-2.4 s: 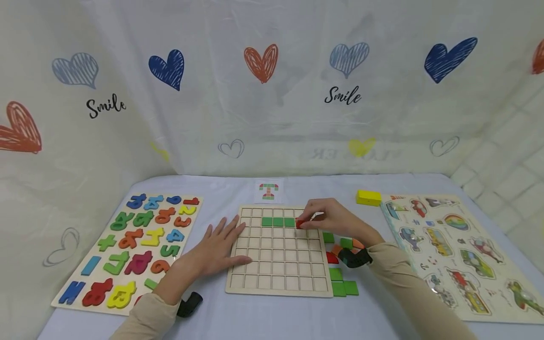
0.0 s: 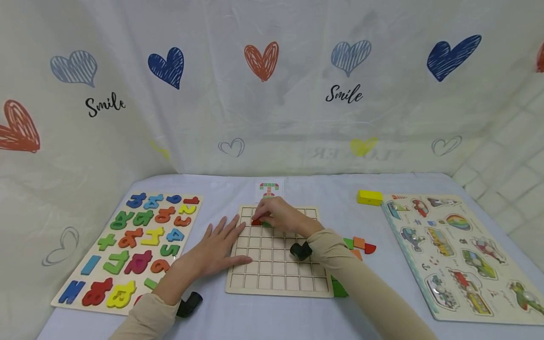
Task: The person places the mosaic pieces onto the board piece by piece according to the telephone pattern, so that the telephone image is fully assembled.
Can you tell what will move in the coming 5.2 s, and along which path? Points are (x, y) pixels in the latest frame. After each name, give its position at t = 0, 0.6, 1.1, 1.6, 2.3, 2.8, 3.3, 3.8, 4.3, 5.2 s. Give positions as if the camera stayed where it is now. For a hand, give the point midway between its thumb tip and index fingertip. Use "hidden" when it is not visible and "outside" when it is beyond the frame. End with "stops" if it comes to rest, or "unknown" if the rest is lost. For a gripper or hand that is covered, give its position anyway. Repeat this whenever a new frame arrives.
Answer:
green square mosaic piece: (329, 238) (329, 238) (329, 238) (329, 238) (329, 238) (330, 237) (331, 238) (331, 237) (324, 232) (304, 231)
right hand: (263, 221) (263, 221) (263, 222) (271, 220) (331, 230) (333, 240) (336, 241) (338, 240) (331, 233) (311, 231)

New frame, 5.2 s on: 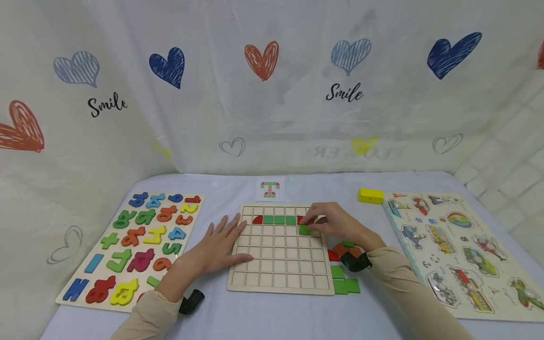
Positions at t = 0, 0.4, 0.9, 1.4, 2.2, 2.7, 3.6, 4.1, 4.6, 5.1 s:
green square mosaic piece: (348, 244) (348, 244) (348, 244) (348, 244) (348, 244) (348, 244) (347, 240) (348, 240) (346, 240) (331, 226)
right hand: (312, 229) (310, 230) (310, 231) (309, 231) (310, 233) (330, 230) (354, 243) (353, 243) (352, 243) (338, 230)

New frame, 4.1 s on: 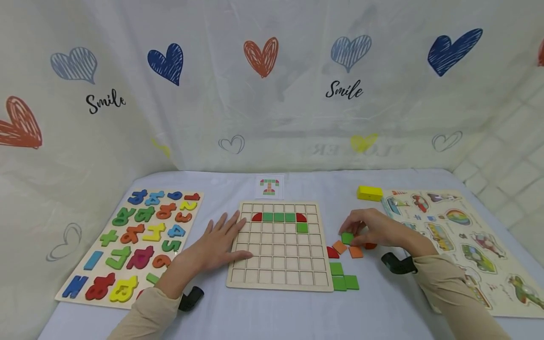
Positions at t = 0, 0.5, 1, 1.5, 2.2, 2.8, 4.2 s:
green square mosaic piece: (347, 238) (345, 237) (330, 224) (292, 217) (256, 224) stops
right hand: (352, 241) (351, 240) (337, 227) (301, 222) (263, 224) stops

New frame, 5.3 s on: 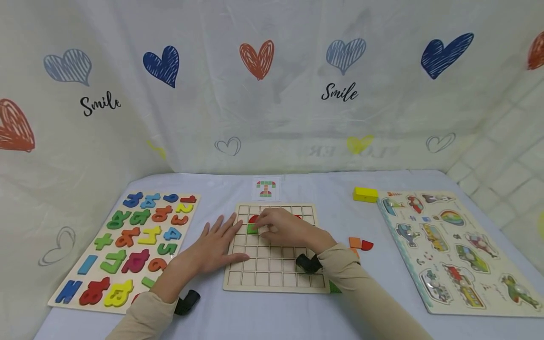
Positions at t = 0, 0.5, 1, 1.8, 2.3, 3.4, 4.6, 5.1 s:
orange square mosaic piece: (355, 243) (355, 243) (355, 243) (355, 242) (355, 241) (299, 219) (275, 228) (275, 229)
right hand: (265, 233) (325, 233) (357, 244) (359, 245) (360, 244) (306, 224) (279, 229) (281, 229)

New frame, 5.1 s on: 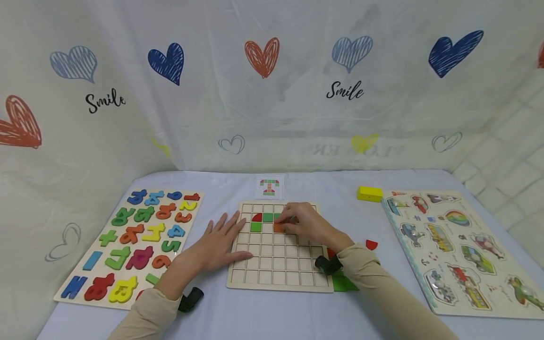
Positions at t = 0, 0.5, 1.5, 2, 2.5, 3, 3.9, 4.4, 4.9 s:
orange square mosaic piece: (339, 249) (339, 249) (339, 249) (339, 249) (339, 249) (340, 249) (343, 248) (336, 237) (298, 228)
right hand: (285, 228) (285, 228) (285, 230) (315, 230) (347, 250) (345, 252) (349, 251) (341, 242) (305, 231)

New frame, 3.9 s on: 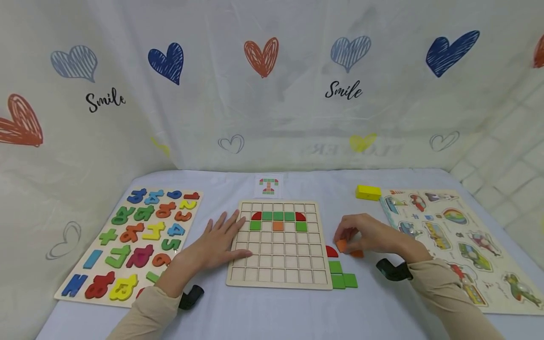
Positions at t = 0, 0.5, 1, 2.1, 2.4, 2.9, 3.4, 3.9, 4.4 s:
orange square mosaic piece: (342, 246) (335, 236) (297, 226) (279, 236) stops
right hand: (348, 249) (339, 240) (304, 229) (284, 236) (284, 237) (285, 240) (302, 239) (350, 250) (362, 253)

